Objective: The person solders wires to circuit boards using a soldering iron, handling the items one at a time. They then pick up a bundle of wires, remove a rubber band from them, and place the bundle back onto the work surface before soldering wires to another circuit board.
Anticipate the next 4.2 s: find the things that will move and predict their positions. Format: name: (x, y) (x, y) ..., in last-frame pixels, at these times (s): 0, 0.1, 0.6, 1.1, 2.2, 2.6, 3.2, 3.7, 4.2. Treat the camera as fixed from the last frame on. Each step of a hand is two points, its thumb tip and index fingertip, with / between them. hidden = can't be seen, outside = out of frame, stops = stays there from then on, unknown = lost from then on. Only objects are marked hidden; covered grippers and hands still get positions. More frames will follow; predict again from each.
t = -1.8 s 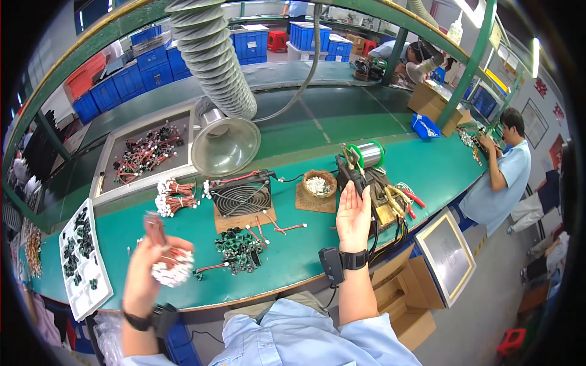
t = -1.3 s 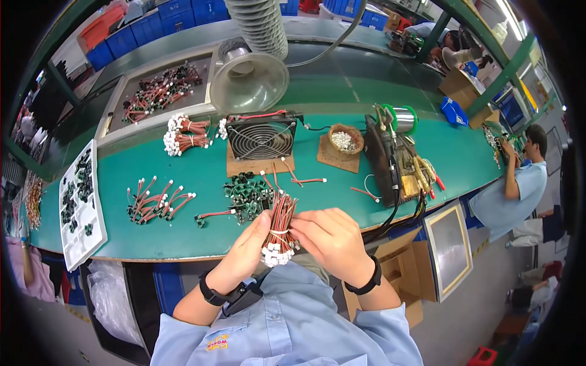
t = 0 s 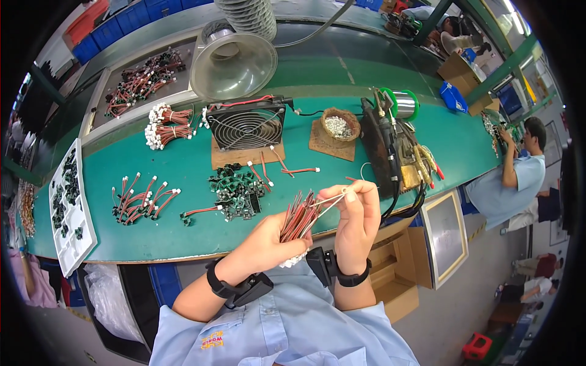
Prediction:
bundle of red and black wires with white connectors: (297, 229) (300, 235) (307, 226) (292, 256) (273, 231) (267, 231) (274, 218) (299, 217) hidden
pale rubber band: (328, 205) (331, 203) (337, 202) (356, 217) (334, 222) (318, 241) (326, 243) hidden hidden
left hand: (308, 246)/(309, 237) (307, 246)/(309, 239) (302, 239)/(306, 220) (297, 283)/(319, 259) (285, 242)/(299, 217) (274, 223)/(275, 234) (271, 209)/(284, 216) (316, 231)/(318, 227) (358, 210)/(356, 196)
right hand: (354, 186)/(349, 187) (355, 184)/(350, 186) (363, 185)/(358, 184) (396, 191)/(396, 168) (398, 215)/(406, 212) (346, 254)/(352, 250) (345, 282)/(339, 261) (334, 242)/(338, 199) (332, 209)/(345, 174)

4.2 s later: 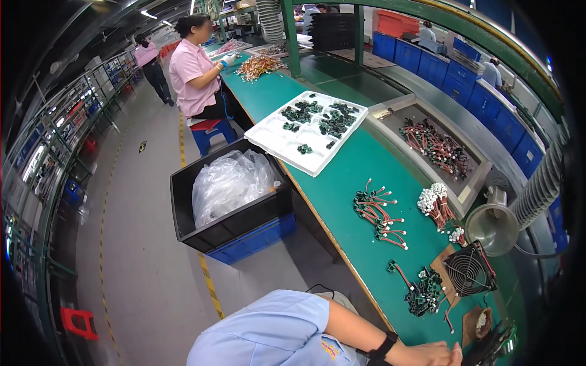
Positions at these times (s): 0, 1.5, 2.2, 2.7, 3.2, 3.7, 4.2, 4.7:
bundle of red and black wires with white connectors: hidden (442, 352) (438, 315) (445, 314) (443, 324) stops
black soldering iron: (488, 351) (488, 351) (488, 351) (488, 351) (488, 351) (488, 351) (483, 356) (469, 346)
left hand: outside/(447, 363) (434, 359)/(449, 340) (408, 323)/(418, 317) (403, 313)/(414, 306) (398, 294)/(404, 291) (389, 288)/(394, 284) (373, 295)/(376, 295) (389, 282)/(395, 279)
right hand: (435, 355)/(459, 347) (459, 345)/(454, 337) (434, 311)/(449, 310) (429, 318)/(468, 303) unknown

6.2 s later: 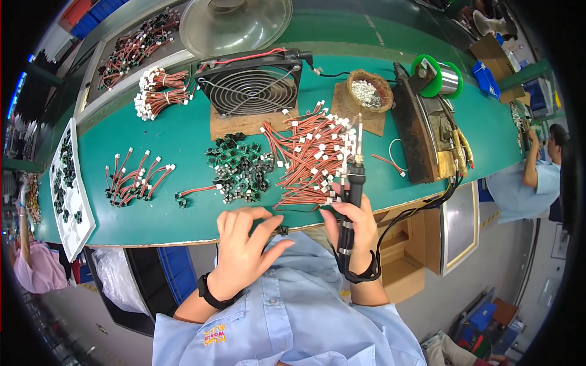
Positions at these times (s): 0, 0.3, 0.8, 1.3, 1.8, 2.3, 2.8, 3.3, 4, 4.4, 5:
black soldering iron: (353, 188) (346, 194) (366, 196) (319, 204) (313, 207) (313, 204) (317, 216) (290, 219) (314, 193) (288, 199) (262, 208)
small green circuit board with red lead: (181, 199) (181, 199) (181, 199) (181, 199) (181, 199) (181, 199) (181, 199) (181, 199) (177, 215) (249, 239) (247, 243)
single thin red and black wire: hidden hidden hidden (284, 233) (289, 242) (290, 247) (294, 244) hidden hidden (269, 250) (249, 262)
left hand: (280, 237)/(277, 221) (270, 230)/(267, 215) (262, 200)/(262, 194) (276, 242)/(272, 236) (271, 250)/(270, 247) (278, 256)/(279, 250) (279, 250)/(280, 246) (251, 252)/(250, 252) (181, 218)/(170, 206) (246, 242)/(253, 219) (234, 234)/(255, 228)
right hand: (324, 212)/(334, 203) (321, 219)/(329, 217) (328, 220)/(342, 220) (296, 235)/(306, 242) (297, 245)/(305, 249) (301, 248)/(306, 246) (307, 251)/(304, 246) (288, 255)/(298, 252) (289, 243)/(310, 234) (276, 251)/(293, 240) (260, 260)/(262, 250)

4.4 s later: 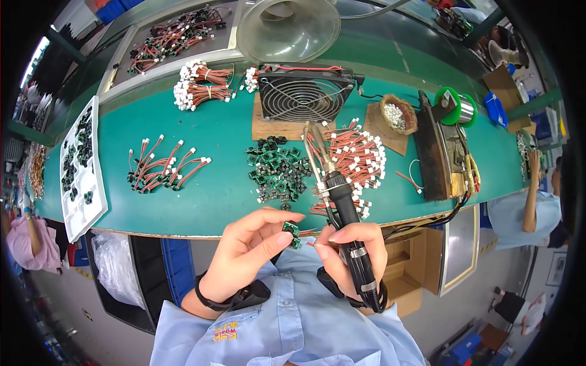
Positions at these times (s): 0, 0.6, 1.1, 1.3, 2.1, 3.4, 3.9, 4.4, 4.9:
black soldering iron: (341, 197) (320, 203) (318, 203) (318, 202) hidden (317, 201) (315, 203) (313, 202) (324, 192)
single thin red and black wire: (311, 244) (296, 254) (294, 253) (295, 253) hidden (297, 252) (299, 254) (300, 254) (296, 245)
left hand: (288, 237)/(296, 216) (278, 228)/(296, 225) (278, 230)/(295, 224) (279, 230)/(294, 224) (282, 229)/(294, 226) (281, 231)/(293, 221) (280, 234)/(295, 213) (280, 234)/(293, 217) (272, 238)/(274, 228)
right hand: (316, 247)/(338, 235) (302, 254)/(314, 241) stops

